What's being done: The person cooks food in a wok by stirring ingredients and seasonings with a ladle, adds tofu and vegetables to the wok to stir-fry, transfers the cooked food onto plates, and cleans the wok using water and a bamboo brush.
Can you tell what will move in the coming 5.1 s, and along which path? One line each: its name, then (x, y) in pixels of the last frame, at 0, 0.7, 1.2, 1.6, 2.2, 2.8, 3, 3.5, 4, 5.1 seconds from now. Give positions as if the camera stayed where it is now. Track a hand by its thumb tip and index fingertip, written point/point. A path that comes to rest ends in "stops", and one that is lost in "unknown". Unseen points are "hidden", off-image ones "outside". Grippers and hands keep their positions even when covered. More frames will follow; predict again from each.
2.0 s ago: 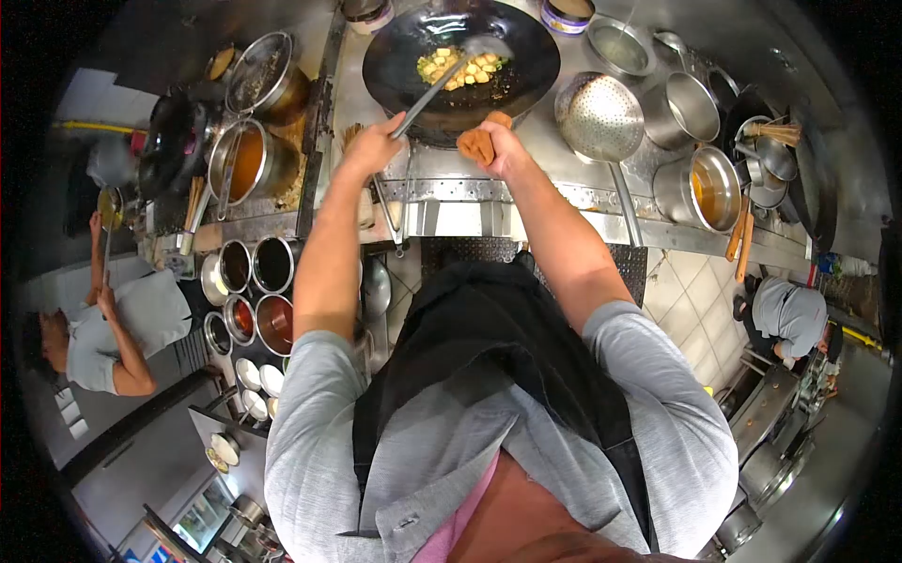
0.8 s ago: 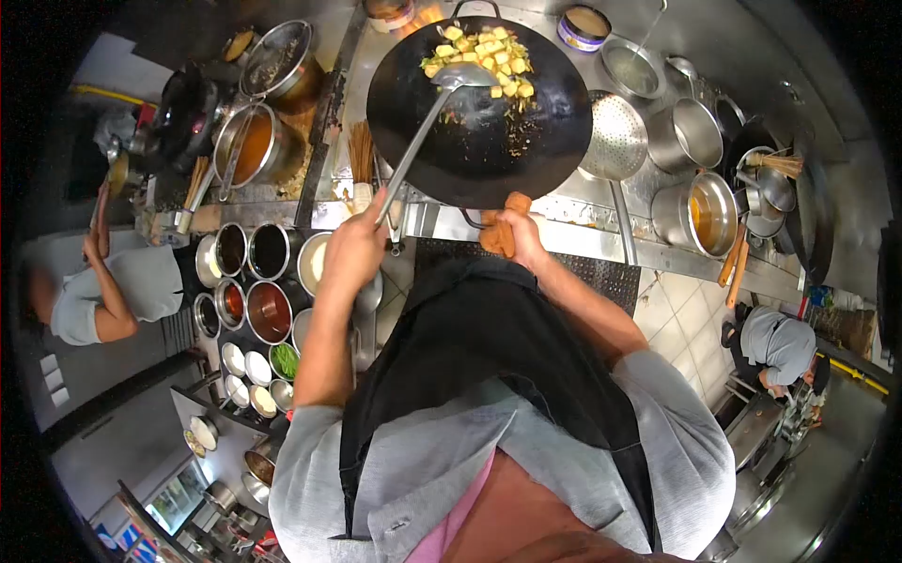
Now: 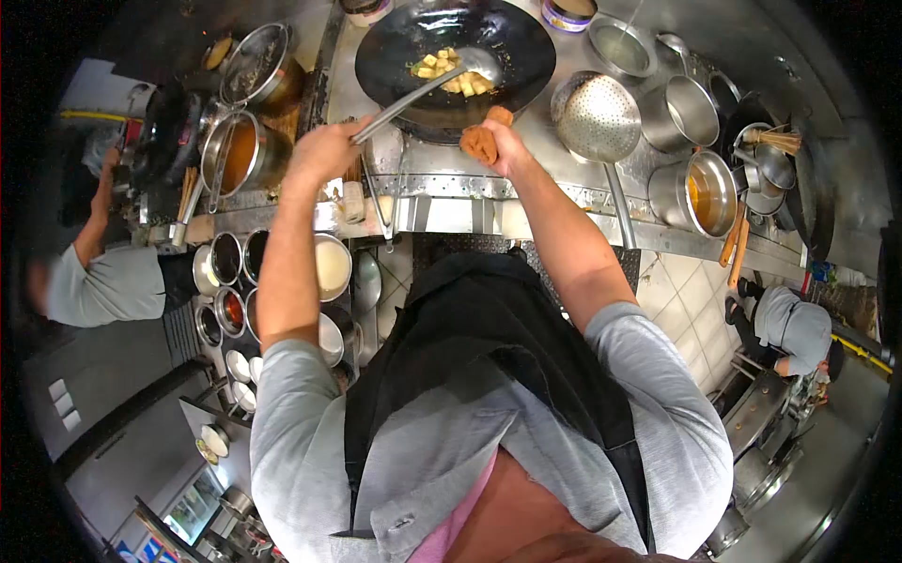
black wok: (455, 65) (467, 96) (463, 89) (480, 84) (501, 98) (539, 106) (532, 137) (493, 384) (519, 458) (526, 440)
long metal ladle with wooden grip: (416, 94) (401, 152) (393, 149) (360, 142) (466, 159) (556, 181) (562, 254) (562, 488) (550, 539) (545, 530)
orange cloth: (483, 139) (494, 208) (495, 175) (506, 205) (537, 207) (604, 177) (618, 209) (605, 312) (604, 385) (611, 372)
stir-fried tofu and vegetables: (454, 73) (464, 53) (475, 75) (484, 48) (505, 84) (531, 64) (512, 126) (457, 484) (491, 553) (477, 529)
left hand: (357, 147)/(371, 114) (364, 250)/(359, 211) (353, 245)/(346, 211) (356, 206)/(348, 181) (429, 208)/(458, 196) (546, 256)/(557, 228) (569, 327)/(572, 296) (611, 489)/(583, 478) (571, 521)/(560, 522) (570, 512)/(553, 521)
right hand: (479, 123)/(472, 124) (489, 194)/(476, 191) (495, 157)/(483, 157) (505, 180)/(509, 166) (536, 188)/(526, 187) (597, 160)/(584, 164) (612, 197)/(597, 197) (592, 321)/(580, 321) (593, 396)/(585, 393) (599, 384)/(592, 380)

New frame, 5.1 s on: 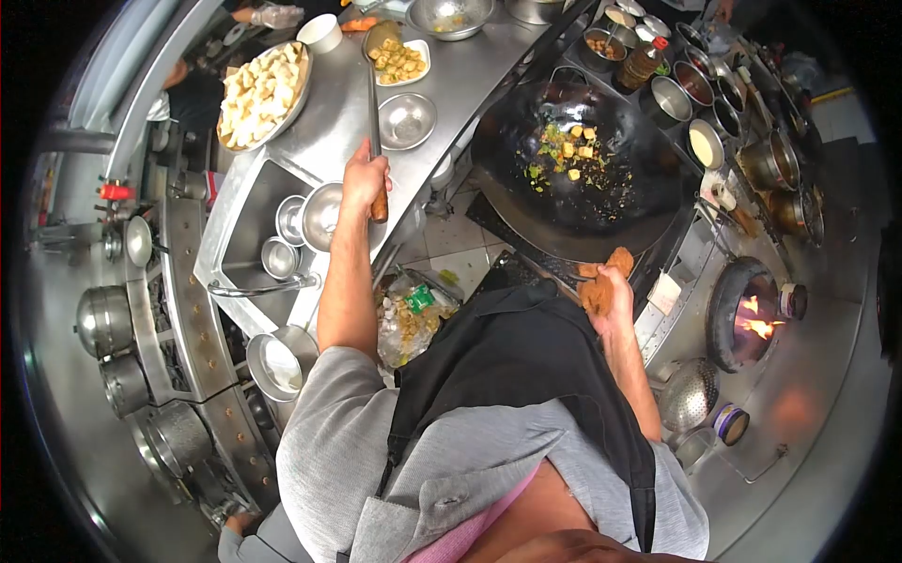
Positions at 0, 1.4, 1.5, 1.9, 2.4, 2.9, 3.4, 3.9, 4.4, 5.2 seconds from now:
black wok: (581, 169) (604, 227) (606, 237) (613, 235) (616, 260) (658, 243) (676, 236) (680, 228) (744, 277) (755, 282)
long metal ladle with wooden grip: (375, 120) (529, 249) (540, 255) (544, 281) (590, 293) (395, 143) (378, 110) (379, 109) (374, 109) (758, 186)
orange cloth: (602, 286) (598, 293) (599, 293) (589, 335) (609, 327) (646, 330) (660, 323) (667, 320) (711, 347) (725, 312)
left hand: (384, 160)/(368, 138) (491, 326)/(489, 289) (507, 323)/(503, 285) (529, 330)/(519, 298) (552, 321)/(556, 319) (406, 194)/(392, 167) (391, 149)/(376, 127) (391, 168)/(372, 141) (384, 171)/(373, 141) (699, 208)/(707, 184)
right hand: (603, 268)/(595, 264) (606, 278)/(598, 276) (610, 278)/(601, 281) (591, 326)/(593, 316) (612, 314)/(606, 312) (654, 317)/(648, 312) (670, 309)/(662, 304) (677, 305)/(670, 300) (728, 341)/(718, 330) (738, 320)/(735, 315)

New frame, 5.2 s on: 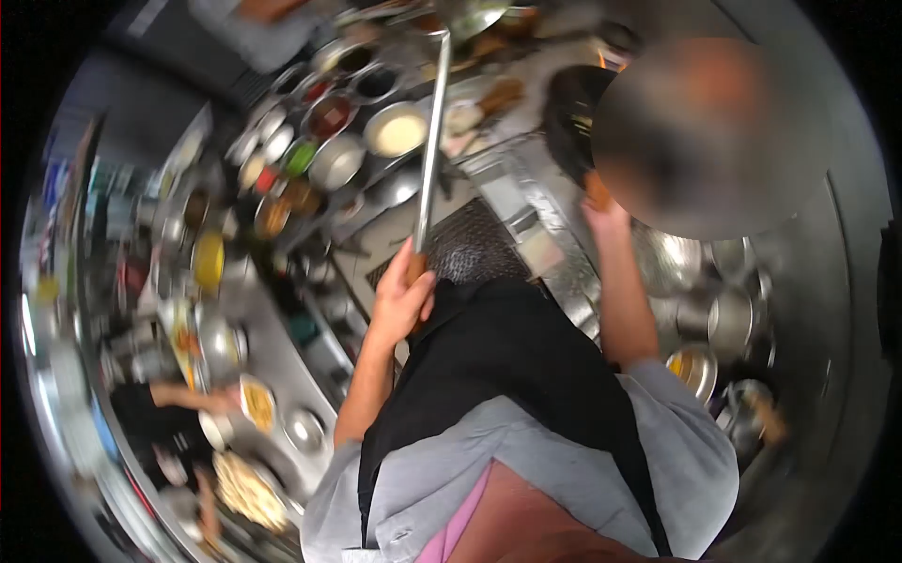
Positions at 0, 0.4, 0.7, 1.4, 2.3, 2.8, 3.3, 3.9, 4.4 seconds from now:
black wok: (581, 124) (642, 142) (638, 139) (629, 132) stops
long metal ladle with wooden grip: (434, 141) (589, 103) (645, 150) (720, 240) (659, 169) (474, 91) (700, 223) (721, 267) (640, 165)
orange cloth: (598, 189) (568, 176) (573, 308) (517, 443) (500, 405) (511, 386) (507, 445) (509, 418) (511, 394)
left hand: (432, 276)/(413, 233) (496, 155)/(509, 127) (669, 133)/(682, 131) (682, 253)/(686, 243) (617, 160)/(618, 167) (478, 102)/(489, 89) (666, 250)/(678, 231) (714, 267)/(713, 269) (607, 160)/(610, 166)
right hand: (615, 175)/(607, 174) (581, 158)/(571, 166) (594, 298)/(585, 298) (534, 440)/(524, 436) (499, 393)/(493, 397) (508, 374)/(505, 376) (514, 439)/(499, 439) (454, 434)/(459, 436) (512, 382)/(509, 383)

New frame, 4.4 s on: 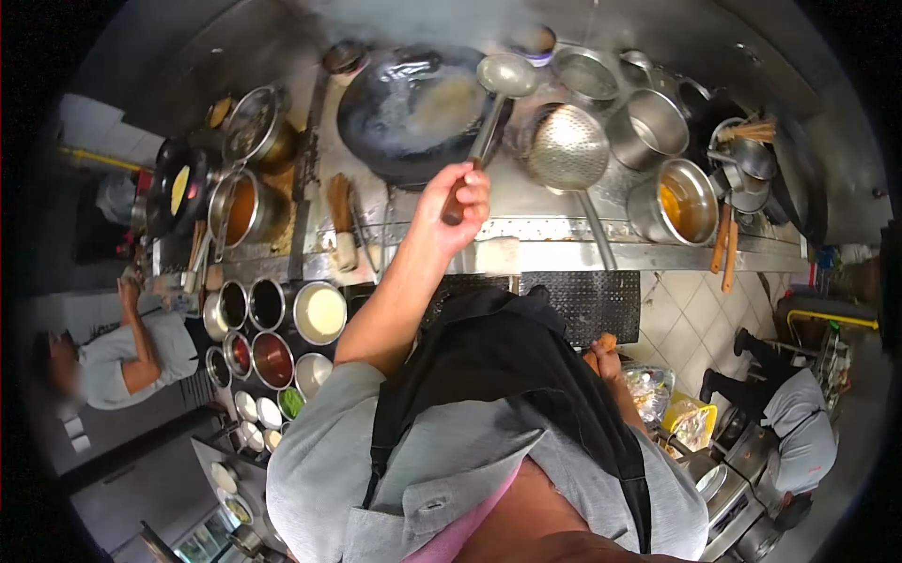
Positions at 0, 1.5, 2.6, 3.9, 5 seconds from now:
long metal ladle with wooden grip: (486, 134) (673, 216) stops
orange cloth: (602, 349) hidden (427, 190) (432, 190) (438, 189)
bamboo wok brush: (342, 220) (342, 220) (374, 133) (444, 136) (333, 52)
left hand: (466, 167)/(474, 169) (641, 264)/(641, 244) (348, 148)/(351, 124) (430, 151)/(430, 134) (336, 70)/(319, 62)
right hand: (593, 342)/(592, 345) (632, 378)/(629, 381) (427, 175)/(424, 175) (434, 172)/(432, 174) (436, 174)/(432, 175)

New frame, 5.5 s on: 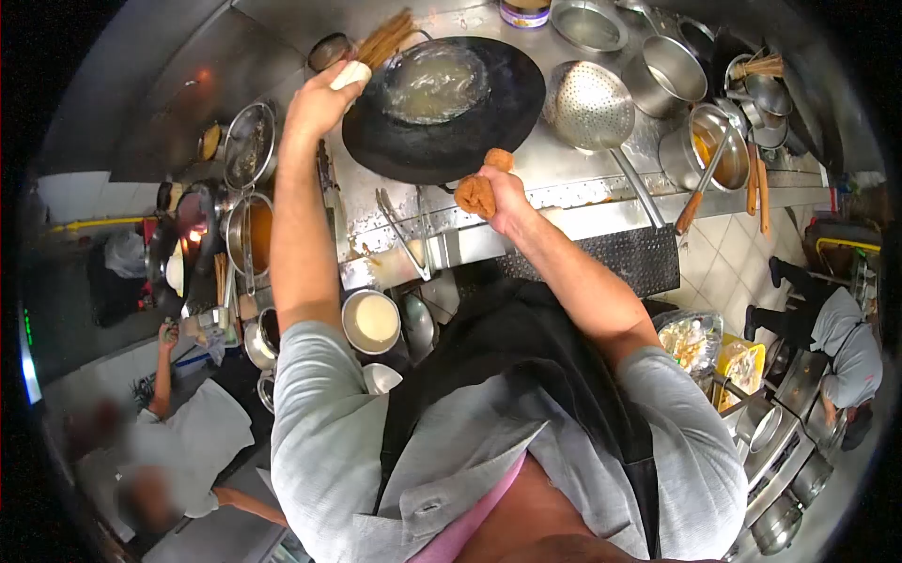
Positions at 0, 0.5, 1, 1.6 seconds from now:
black wok: (444, 110) (518, 159) (555, 170) (454, 99)
orange cloth: (481, 189) (489, 210) (525, 257) (467, 173)
bamboo wok brush: (372, 52) (464, 151) (607, 217) (368, 225)
left hand: (360, 82)/(343, 64) (401, 146)/(379, 109) (488, 208)/(479, 157) (386, 247)/(365, 244)
right hand: (479, 171)/(474, 170) (505, 190)/(483, 191) (525, 231)/(511, 249) (458, 158)/(455, 162)

